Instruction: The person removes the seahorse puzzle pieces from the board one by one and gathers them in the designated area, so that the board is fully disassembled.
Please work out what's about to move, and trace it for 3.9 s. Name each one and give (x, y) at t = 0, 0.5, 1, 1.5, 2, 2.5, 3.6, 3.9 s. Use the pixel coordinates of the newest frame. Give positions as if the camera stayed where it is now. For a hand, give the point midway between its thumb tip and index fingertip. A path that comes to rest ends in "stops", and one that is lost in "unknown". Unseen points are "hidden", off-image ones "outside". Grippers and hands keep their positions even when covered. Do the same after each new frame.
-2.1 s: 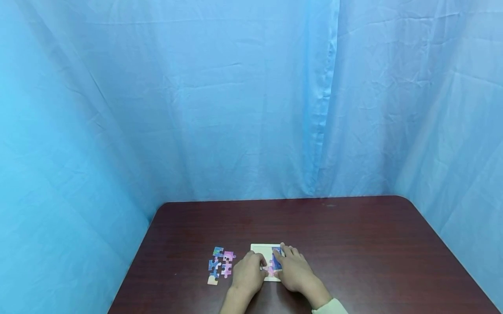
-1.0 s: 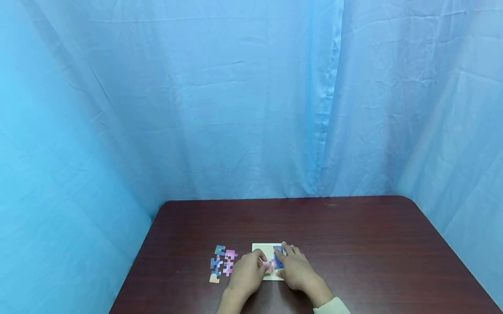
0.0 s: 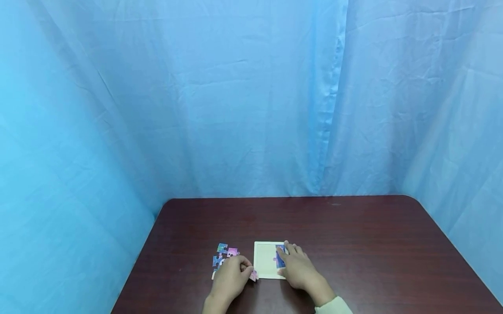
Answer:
pink and peach puzzle piece: (252, 275) (240, 274) (240, 278) (238, 278) (240, 277) (240, 276) hidden hidden
left hand: (256, 267) (244, 266) (243, 271) (241, 271) (243, 271) (241, 265) (271, 261) (278, 253)

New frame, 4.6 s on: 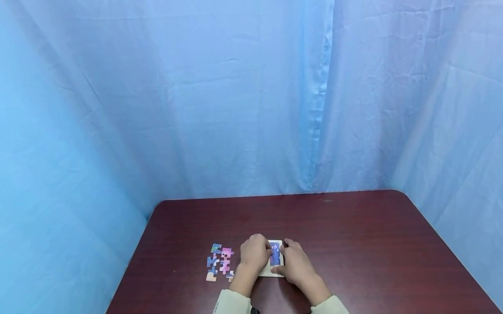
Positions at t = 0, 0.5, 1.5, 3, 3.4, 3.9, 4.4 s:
blue and purple corner puzzle piece: (275, 248) (275, 248) (274, 247) (266, 241) (261, 239) (246, 240) (237, 245)
left hand: (275, 248) (275, 248) (274, 247) (266, 236) (261, 236) (248, 236) (239, 241)

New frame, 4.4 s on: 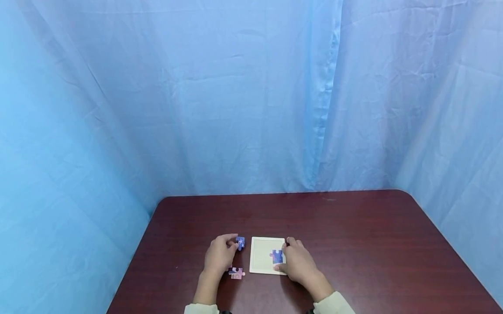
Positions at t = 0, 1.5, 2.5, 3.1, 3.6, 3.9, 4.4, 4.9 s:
blue puzzle piece with pink tab: (277, 255) (277, 255) (277, 255) (277, 254) (277, 254) (277, 254) (273, 245) (268, 248)
left hand: (242, 238) (260, 245) (277, 251) (276, 253) (276, 253) (277, 253) (274, 246) (269, 246)

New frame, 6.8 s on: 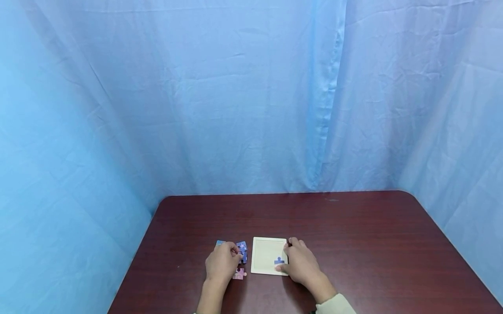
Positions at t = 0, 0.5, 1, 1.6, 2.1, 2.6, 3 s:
left hand: (244, 253) (245, 251) (261, 254) (278, 260) stops

